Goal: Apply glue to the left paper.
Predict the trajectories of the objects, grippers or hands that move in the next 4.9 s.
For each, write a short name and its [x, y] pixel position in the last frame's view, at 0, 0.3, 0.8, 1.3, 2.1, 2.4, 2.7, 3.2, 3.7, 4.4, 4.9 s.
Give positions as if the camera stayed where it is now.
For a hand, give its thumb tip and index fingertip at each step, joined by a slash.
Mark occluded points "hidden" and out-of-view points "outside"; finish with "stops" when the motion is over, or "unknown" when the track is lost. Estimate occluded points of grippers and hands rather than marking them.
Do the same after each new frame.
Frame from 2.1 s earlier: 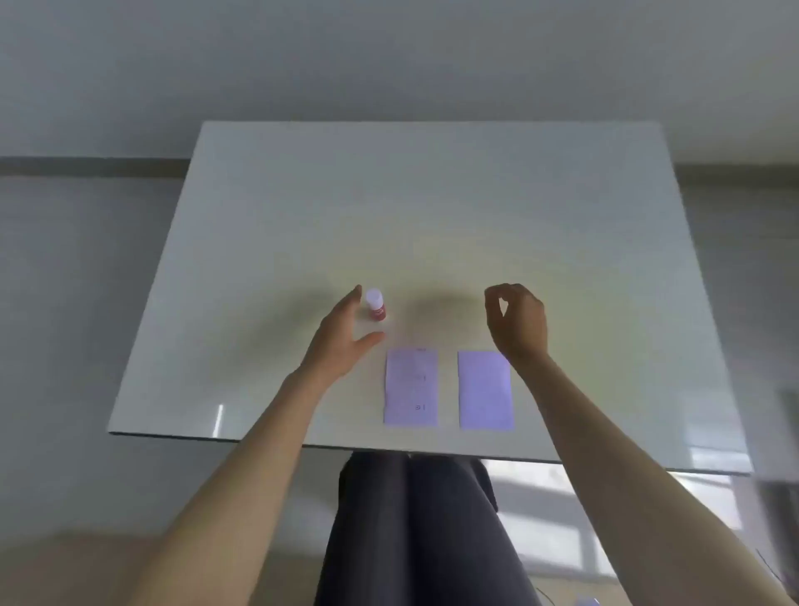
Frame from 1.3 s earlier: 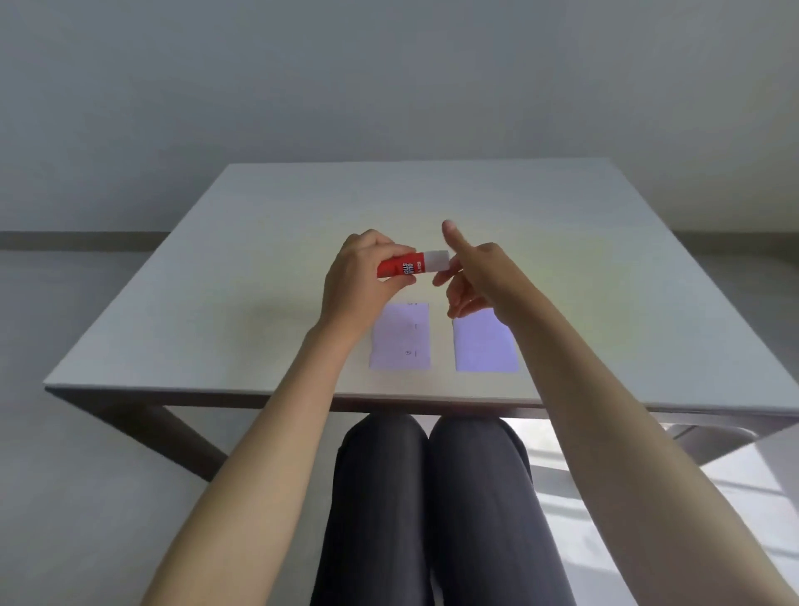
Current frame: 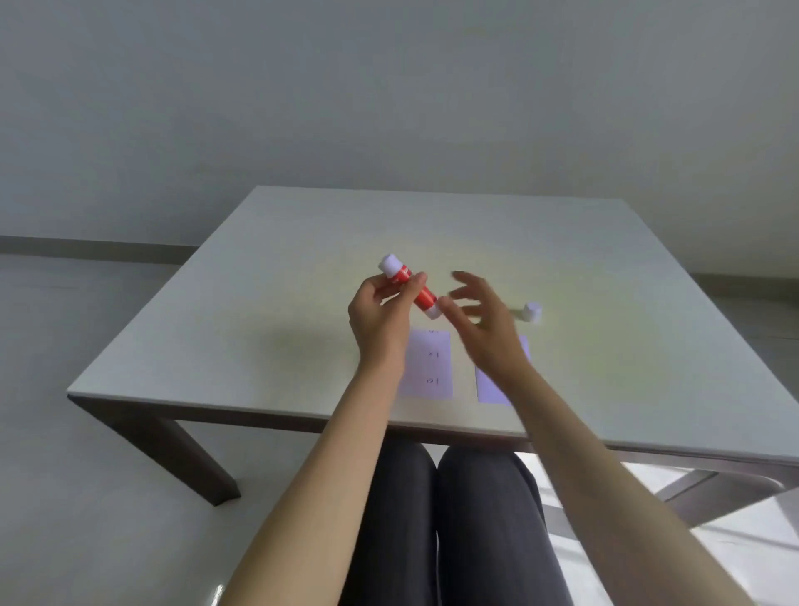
red glue stick: [411, 286] [413, 274] [428, 286] [434, 292] [454, 301] [496, 317] [436, 314] [447, 325] [432, 361] [463, 351] [456, 379]
left hand: [421, 276]/[408, 279] [423, 266]/[414, 270] [445, 274]/[421, 279] [449, 280]/[427, 288] [441, 299]/[441, 302] [399, 361]/[402, 316] [406, 373]/[410, 324] [404, 380]/[410, 327] [406, 382]/[409, 326] [403, 382]/[408, 327] [406, 389]/[410, 327]
right hand: [441, 302]/[449, 282] [439, 284]/[424, 326] [455, 294]/[443, 325] [462, 299]/[449, 334] [457, 304]/[446, 302] [485, 306]/[482, 314] [416, 320]/[421, 320] [430, 326]/[434, 326] [412, 367]/[413, 360] [444, 354]/[445, 349] [433, 390]/[434, 383]

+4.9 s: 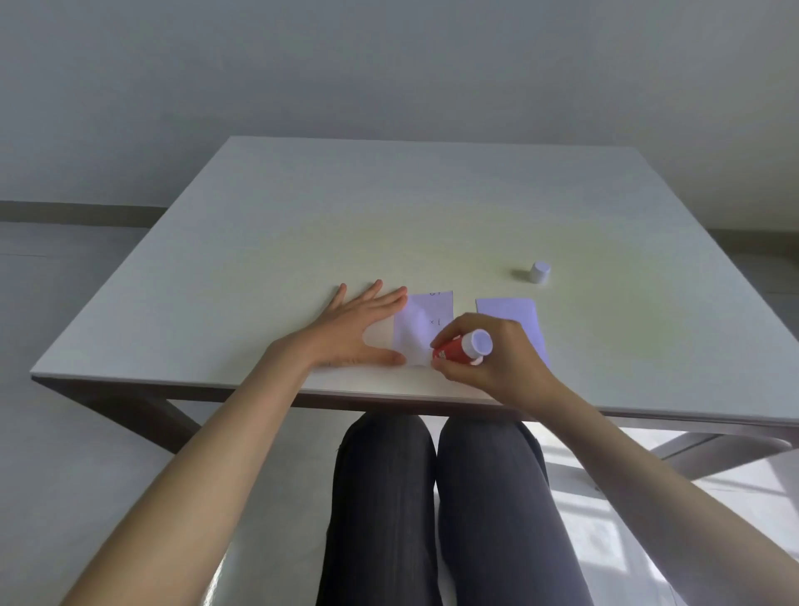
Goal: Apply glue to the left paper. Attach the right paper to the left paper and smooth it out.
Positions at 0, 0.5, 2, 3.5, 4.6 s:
red glue stick: [462, 349] [427, 323] [503, 300] [368, 236] [370, 235]
lavender paper with markings: [422, 329] [422, 329] [422, 329] [429, 325] [529, 302]
left hand: [406, 360]/[408, 292] [405, 359]/[410, 291] [403, 356]/[407, 289] [370, 237]/[371, 247] [474, 302]/[465, 297]
right hand: [438, 362]/[438, 353] [417, 330]/[418, 324] [475, 311]/[476, 306] [382, 405]/[403, 355] [548, 316]/[554, 321]

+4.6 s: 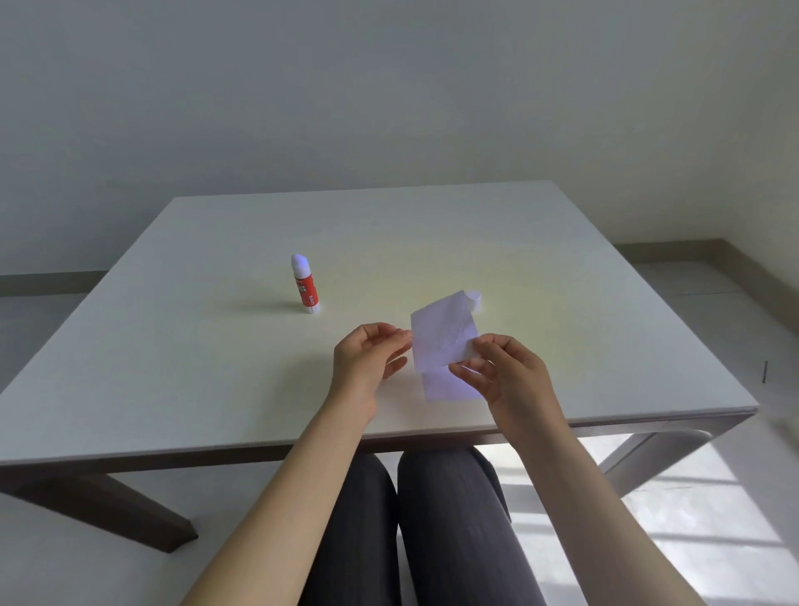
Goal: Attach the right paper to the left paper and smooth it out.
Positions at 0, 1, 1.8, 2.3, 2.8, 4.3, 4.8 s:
lavender paper with markings: [444, 332] [453, 355] [441, 360] [384, 361] stops
left hand: [407, 336]/[397, 332] [424, 362]/[403, 342] [419, 359]/[415, 325] [382, 381]/[379, 327] stops
right hand: [472, 342]/[475, 346] [482, 367]/[487, 375] [470, 368]/[451, 340] [406, 368]/[410, 330] [373, 390]/[378, 334] [387, 388]/[383, 332] [399, 362]/[407, 316]

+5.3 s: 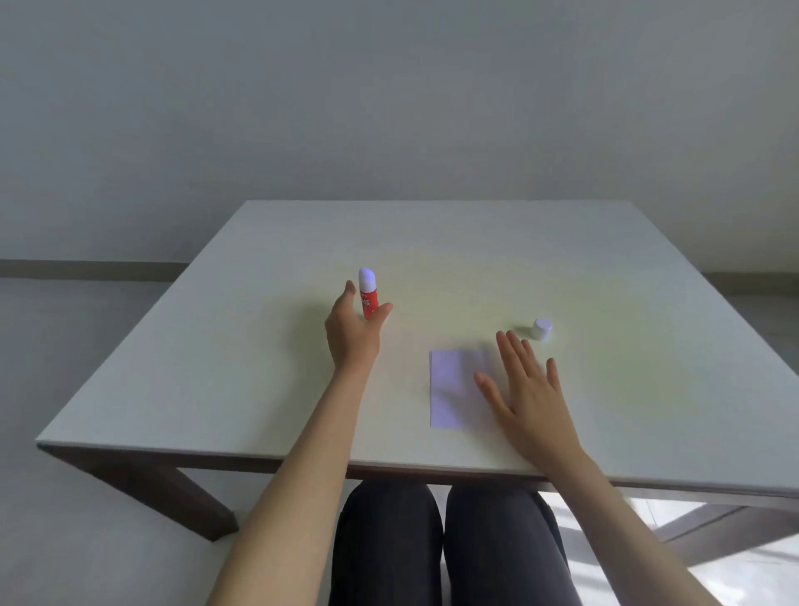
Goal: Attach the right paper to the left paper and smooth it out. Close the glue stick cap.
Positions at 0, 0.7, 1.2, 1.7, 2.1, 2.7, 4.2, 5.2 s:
red glue stick: [368, 296] [444, 331] [453, 337] [454, 337] [454, 335] [418, 331] [426, 345] [396, 311]
white glue stick cap: [542, 329] [542, 329] [542, 329] [542, 329] [542, 329] hidden [454, 331] [396, 290]
left hand: [386, 304]/[354, 288] [455, 329]/[463, 312] [460, 337]/[468, 321] [462, 335]/[470, 320] [467, 327]/[462, 326] [448, 336]/[428, 332] [445, 355]/[417, 339] [420, 320]/[389, 315]
right hand: [480, 372]/[501, 328] [468, 355]/[450, 369] [484, 348]/[448, 381] [486, 350]/[452, 376] [457, 360]/[481, 349] [516, 328]/[527, 300] [446, 330]/[451, 323] [458, 363]/[471, 385]

